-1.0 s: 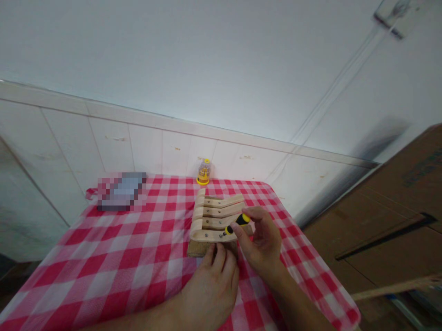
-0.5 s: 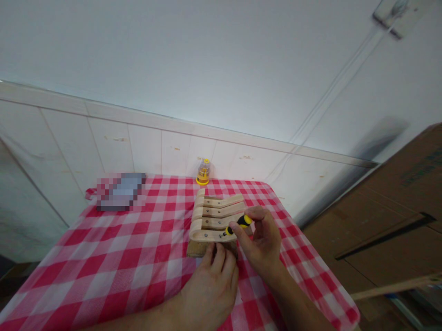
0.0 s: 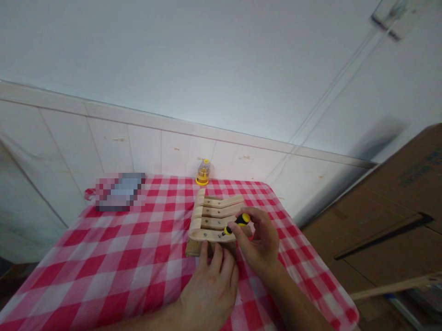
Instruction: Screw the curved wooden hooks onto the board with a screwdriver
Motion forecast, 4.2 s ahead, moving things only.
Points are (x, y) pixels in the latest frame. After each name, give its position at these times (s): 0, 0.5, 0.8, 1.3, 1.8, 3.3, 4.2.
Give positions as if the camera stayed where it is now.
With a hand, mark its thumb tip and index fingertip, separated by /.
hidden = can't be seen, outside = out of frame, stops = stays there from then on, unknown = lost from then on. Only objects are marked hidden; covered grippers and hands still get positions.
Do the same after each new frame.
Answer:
yellow and black screwdriver: (235, 223) (234, 223) (235, 223) (235, 224) (230, 218) (214, 214) (212, 212)
left hand: (236, 276)/(233, 260) (237, 277)/(232, 259) (236, 277)/(231, 260) (235, 276)/(231, 261) (237, 275)/(234, 259) (219, 272)/(217, 251) (218, 271)/(217, 257)
right hand: (233, 221)/(240, 212) (237, 223)/(235, 205) (235, 220)/(236, 208) (230, 219)/(239, 212) (226, 215)/(233, 203) (212, 209)/(207, 193) (210, 211)/(208, 196)

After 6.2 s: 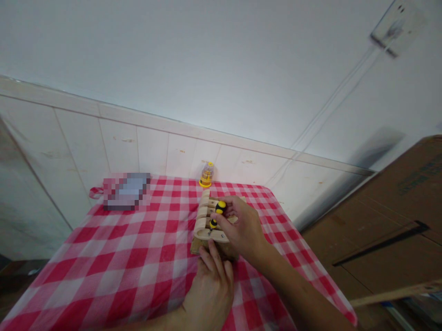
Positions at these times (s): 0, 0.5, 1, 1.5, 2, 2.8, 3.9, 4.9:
yellow and black screwdriver: (217, 215) (217, 215) (231, 213) (237, 221) (237, 222) (238, 221) (238, 223) (246, 206)
left hand: (220, 272)/(220, 255) (220, 272)/(219, 260) (224, 273)/(222, 256) (222, 275)/(222, 259) (223, 275)/(225, 255) (220, 273)/(221, 258) (228, 277)/(226, 256) (231, 276)/(227, 256)
right hand: (215, 213)/(215, 202) (213, 215)/(218, 208) (225, 210)/(233, 205) (234, 218)/(240, 209) (236, 221)/(233, 205) (233, 217)/(238, 209) (241, 222)/(235, 207) (247, 202)/(251, 189)

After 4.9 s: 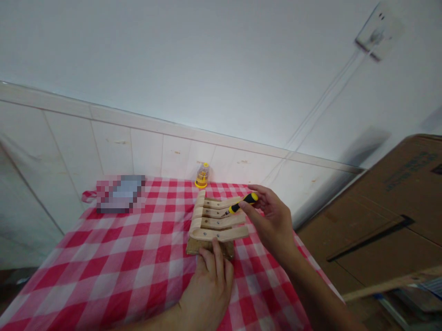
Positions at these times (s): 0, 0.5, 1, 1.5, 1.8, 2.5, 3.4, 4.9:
yellow and black screwdriver: (240, 205) (217, 219) (215, 216) (211, 214) (211, 214) (272, 224) (262, 236) (264, 244)
board with curved wooden hooks: (213, 227) (211, 228) (212, 228) (212, 228) (211, 228) (225, 227) (216, 228) (211, 216)
left hand: (227, 275)/(223, 255) (229, 275)/(223, 256) (227, 274)/(222, 255) (227, 274)/(223, 254) (226, 274)/(223, 254) (214, 236)/(206, 240) (194, 236)/(189, 224) (198, 223)/(196, 215)
right hand: (241, 202)/(245, 189) (218, 217)/(215, 203) (215, 213)/(210, 200) (207, 212)/(213, 208) (205, 210)/(217, 208) (259, 218)/(259, 216) (245, 231)/(240, 225) (239, 227)/(233, 219)

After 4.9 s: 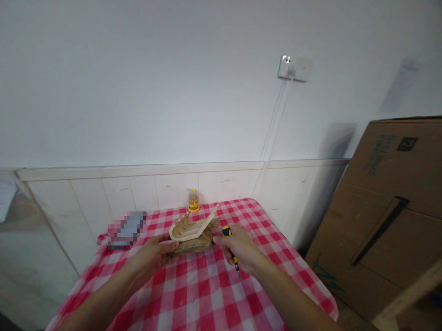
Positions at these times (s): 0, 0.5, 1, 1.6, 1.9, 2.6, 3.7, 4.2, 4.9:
yellow and black screwdriver: (231, 247) (232, 249) (232, 248) (238, 221) (231, 225) (222, 230) (221, 235) stops
board with curved wooden hooks: (193, 234) (193, 235) (193, 234) (195, 250) (192, 249) (198, 240) (192, 237) (189, 234) (192, 231)
right hand: (214, 238)/(210, 232) (214, 239)/(210, 233) (214, 239)/(211, 231) (233, 212)/(234, 211) (227, 226)/(224, 223) (230, 243)/(222, 241) (205, 231)/(212, 227) (206, 234)/(203, 217) (211, 228)/(203, 221)

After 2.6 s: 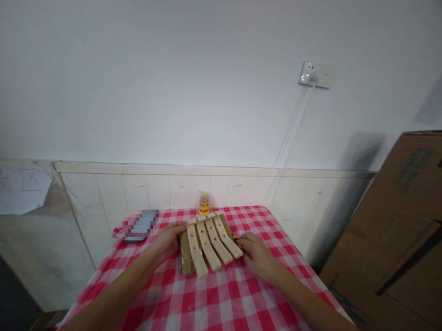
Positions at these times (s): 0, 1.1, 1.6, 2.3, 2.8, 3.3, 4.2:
yellow and black screwdriver: (235, 237) (238, 246) stops
board with curved wooden hooks: (208, 245) (203, 241) (201, 238) (203, 234) (197, 238) (195, 240) (201, 243)
left hand: (190, 219)/(193, 220) (195, 227)/(202, 221) (196, 226)/(205, 223) (196, 227)/(203, 223) (193, 227)/(200, 223) stops
right hand: (241, 252)/(233, 248) (217, 236)/(223, 232) (219, 240)/(216, 222) (224, 234)/(215, 226) (216, 247)/(214, 221) (214, 249)/(216, 223) (203, 217)/(198, 214)

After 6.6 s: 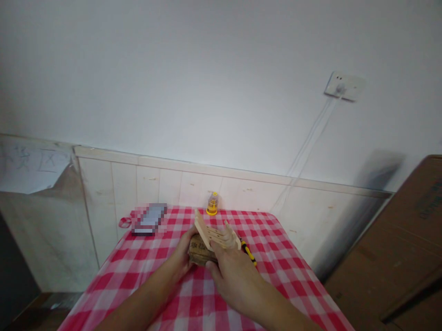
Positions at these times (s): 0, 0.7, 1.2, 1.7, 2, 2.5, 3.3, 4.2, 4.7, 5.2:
yellow and black screwdriver: (249, 254) (249, 254) (249, 254) (249, 254) (248, 250) (242, 221) (227, 232) (227, 232) (228, 233) (229, 236)
board with curved wooden hooks: (211, 244) (213, 243) (217, 249) (213, 249) (213, 251) (217, 257) (215, 262) (214, 264) (214, 265) hidden
left hand: (202, 225)/(207, 226) (205, 227)/(212, 229) (208, 230)/(217, 235) (205, 225)/(210, 224) (206, 227)/(212, 228) (209, 231)/(215, 231) (213, 228)/(219, 228) (214, 240)/(219, 236) (213, 236)/(220, 235) unknown
right hand: (209, 263)/(204, 249) (210, 267)/(207, 243) (215, 278)/(211, 249) (257, 238)/(255, 230) (250, 255)/(248, 257) (247, 222)/(241, 219) (233, 231)/(224, 233) (230, 232)/(226, 234) (225, 228)/(231, 237) (227, 231)/(229, 239)

